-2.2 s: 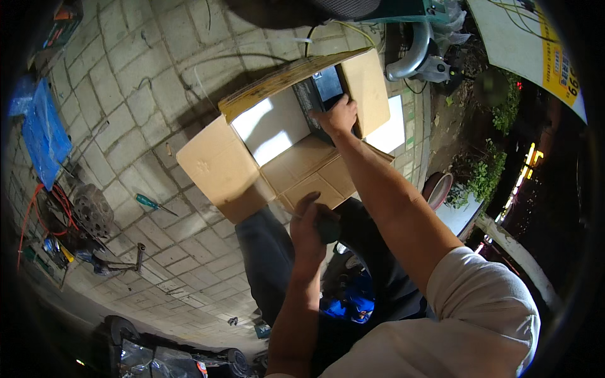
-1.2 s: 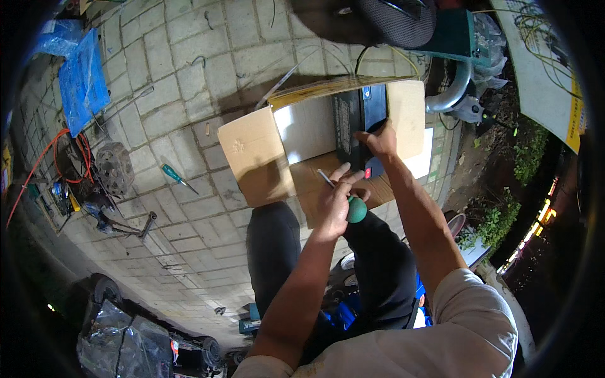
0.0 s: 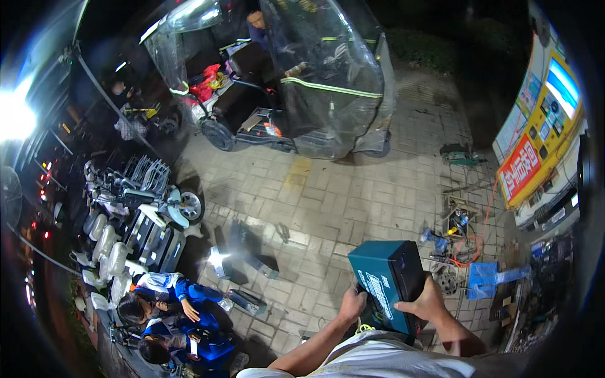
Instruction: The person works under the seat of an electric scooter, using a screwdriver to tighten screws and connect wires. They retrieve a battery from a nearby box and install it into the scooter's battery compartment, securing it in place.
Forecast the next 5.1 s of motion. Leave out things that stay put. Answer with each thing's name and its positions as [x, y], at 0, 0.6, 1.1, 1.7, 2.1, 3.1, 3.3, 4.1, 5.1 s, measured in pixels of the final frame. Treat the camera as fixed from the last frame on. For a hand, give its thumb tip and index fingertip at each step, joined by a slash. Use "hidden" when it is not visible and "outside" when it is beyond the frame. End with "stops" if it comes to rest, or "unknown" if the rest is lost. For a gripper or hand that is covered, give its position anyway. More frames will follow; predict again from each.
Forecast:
teal and black battery: [389, 283] [279, 136] [267, 63] [285, 69] [288, 90] [270, 108] [265, 113] [263, 114] [260, 100]
screwdriver with round green handle: hidden hidden [255, 78] [275, 83] [276, 102] hidden hidden hidden hidden
left hand: [363, 295]/[370, 285] [269, 159]/[273, 155] [254, 77]/[256, 79] [280, 76]/[283, 80] [283, 96]/[285, 99] [272, 114]/[273, 118] [270, 119]/[269, 123] [271, 119]/[271, 123] [262, 104]/[261, 107]
right hand: [398, 306]/[418, 277] [285, 129]/[293, 120] [268, 62]/[282, 58] [274, 64]/[288, 63] [278, 86]/[295, 85] [267, 93]/[262, 100] [264, 98]/[258, 104] [261, 98]/[259, 109] [265, 103]/[269, 99]

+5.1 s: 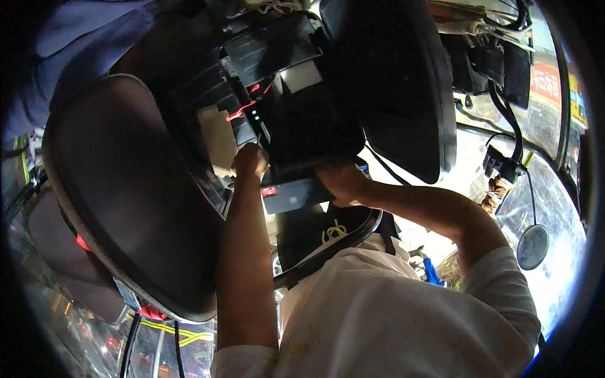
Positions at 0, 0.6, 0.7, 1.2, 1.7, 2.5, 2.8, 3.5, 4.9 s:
teal and black battery: [302, 189] [315, 155] [317, 144] [327, 128] [324, 123] [313, 117] [301, 127] [313, 133] [313, 134]
screwdriver with round green handle: hidden [280, 164] [286, 157] [301, 152] [299, 160] [299, 162] [299, 163] [302, 168] [309, 164]
left hand: [260, 156]/[260, 158] [272, 145]/[271, 147] [278, 141]/[280, 143] [293, 132]/[288, 129] [294, 137]/[295, 142] [291, 140]/[291, 144] [290, 143]/[290, 140] [293, 145]/[295, 146] [295, 143]/[301, 148]
right hand: [333, 192]/[322, 174] [347, 180]/[348, 151] [346, 175]/[351, 144] [350, 163]/[358, 123] [342, 155]/[352, 122] [327, 140]/[335, 124] [319, 148]/[318, 128] [319, 136]/[308, 120] [311, 133]/[307, 124]

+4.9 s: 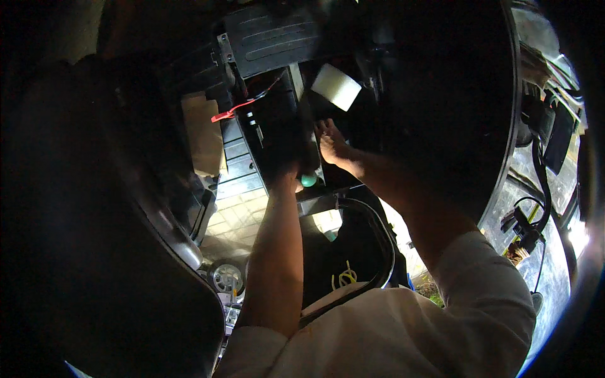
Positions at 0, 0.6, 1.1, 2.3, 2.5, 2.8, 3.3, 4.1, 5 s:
teal and black battery: [317, 144] [310, 149] [309, 150] [309, 139] [311, 139] [314, 136] [313, 132] [306, 126] [306, 126]
screwdriver with round green handle: [306, 178] hidden hidden hidden hidden hidden [297, 154] [279, 176] [303, 167]
white foam block: [336, 87] [336, 87] [336, 87] [336, 87] [336, 87] [336, 87] [336, 87] [318, 158] hidden
flat metal retaining bar: [305, 118] [305, 118] [305, 118] [305, 118] [305, 118] [305, 118] [305, 118] [285, 130] [306, 111]
left hand: [294, 151]/[299, 156] [279, 130]/[293, 134] [275, 135]/[286, 132] [280, 123]/[288, 120] [280, 124]/[291, 119] [278, 136]/[283, 128] [286, 143]/[293, 142] [269, 148]/[279, 151] [284, 148]/[287, 149]
right hand: [314, 142]/[311, 130] [308, 146]/[308, 133] [310, 144]/[310, 134] [316, 129]/[312, 120] [317, 129]/[314, 119] [328, 137]/[335, 135] [326, 128]/[331, 129] [315, 158]/[319, 133] [306, 141]/[309, 130]

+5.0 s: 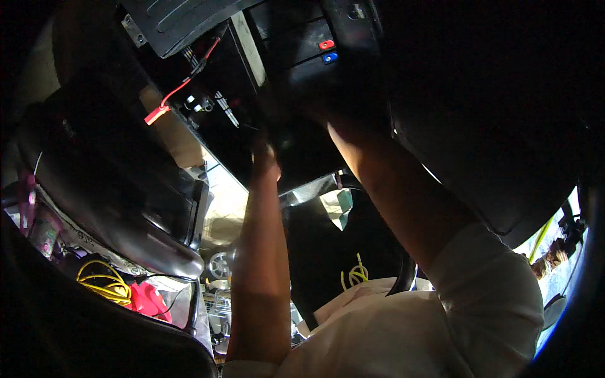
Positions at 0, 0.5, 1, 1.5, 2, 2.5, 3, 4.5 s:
screwdriver with round green handle: [293, 138] [306, 130] [284, 130] [319, 130] [349, 124] [357, 127] [360, 130] [335, 121]
folded brown cardboard piece: [173, 129] [173, 129] [173, 129] [173, 129] [173, 129] [173, 129] [174, 123] [131, 164]
left hand: [263, 120]/[269, 118] [287, 116]/[293, 115] [282, 116]/[292, 115] [321, 119]/[326, 119] [200, 168]/[201, 166] [194, 159]/[193, 161] [205, 142]/[181, 147] [177, 189]/[175, 189]
right hand: [294, 101]/[295, 87] [326, 110]/[325, 97] [328, 128]/[328, 117] [314, 140]/[314, 115] [339, 130]/[347, 110] [343, 136]/[350, 109] [349, 139]/[353, 115] [329, 125]/[332, 111]

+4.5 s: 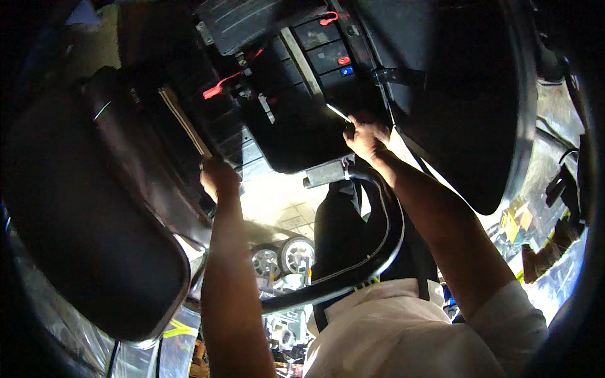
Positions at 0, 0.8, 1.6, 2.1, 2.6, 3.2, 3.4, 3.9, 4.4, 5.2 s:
screwdriver with round green handle: [352, 124] [383, 138] [364, 111] [345, 88] [350, 98] [362, 132] [361, 132] [357, 130] [357, 129] [356, 117]
folded brown cardboard piece: [185, 123] [352, 112] [320, 84] [301, 65] [303, 69] [305, 76] stops
flat metal retaining bar: [302, 68] [302, 68] [292, 86] [299, 65] [300, 68] [303, 71] [305, 72] [302, 79] stops
small metal bolt with washer: hidden hidden hidden hidden hidden hidden hidden hidden [264, 132] [258, 345]
left hand: [214, 160]/[213, 161] [330, 134]/[324, 127] [312, 107]/[304, 94] [330, 108]/[316, 103] [326, 122]/[316, 109] [332, 130]/[330, 129] [332, 126]/[327, 123] [304, 94]/[295, 93] [276, 117]/[276, 119] [263, 330]/[277, 324]
right hand: [346, 127]/[350, 116] [365, 144]/[372, 133] [341, 95]/[350, 92] [324, 76]/[333, 71] [338, 96]/[351, 93] [353, 134]/[357, 125] [353, 135]/[355, 123] [350, 131]/[355, 123] [350, 132]/[357, 127] [351, 119]/[355, 112]

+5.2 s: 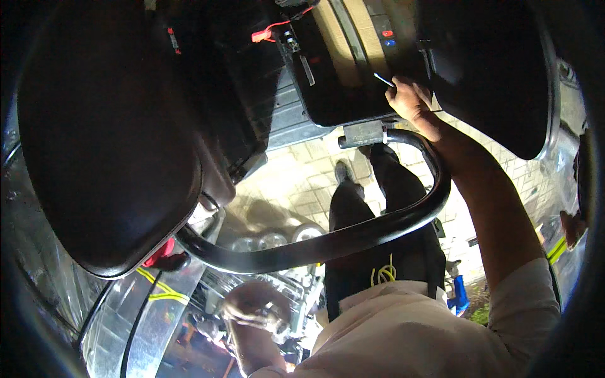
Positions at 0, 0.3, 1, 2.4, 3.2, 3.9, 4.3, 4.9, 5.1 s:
screwdriver with round green handle: [395, 88] [393, 77] hidden [463, 118] [361, 284] [336, 349] [339, 341] [363, 345] [376, 348]
short red jumper wire: hidden [308, 110] hidden [312, 189] hidden hidden hidden [343, 323] [348, 334]
small metal bolt with washer: [257, 319] [300, 143] hidden hidden [334, 259] [300, 350] [307, 335] [345, 334] [355, 343]
left hand: [268, 300]/[286, 295] [308, 143]/[302, 139] [307, 104]/[294, 101] [323, 189]/[321, 186] [351, 268]/[335, 249] [307, 359]/[297, 342] [311, 342]/[312, 329] [334, 330]/[343, 320] [345, 343]/[352, 334]
right hand: [391, 89]/[394, 84] [383, 79]/[391, 74] [380, 84]/[389, 78] [448, 124]/[450, 119] [342, 283]/[347, 279] [313, 351]/[319, 340] [322, 345]/[330, 333] [351, 347]/[356, 337] [363, 352]/[369, 341]

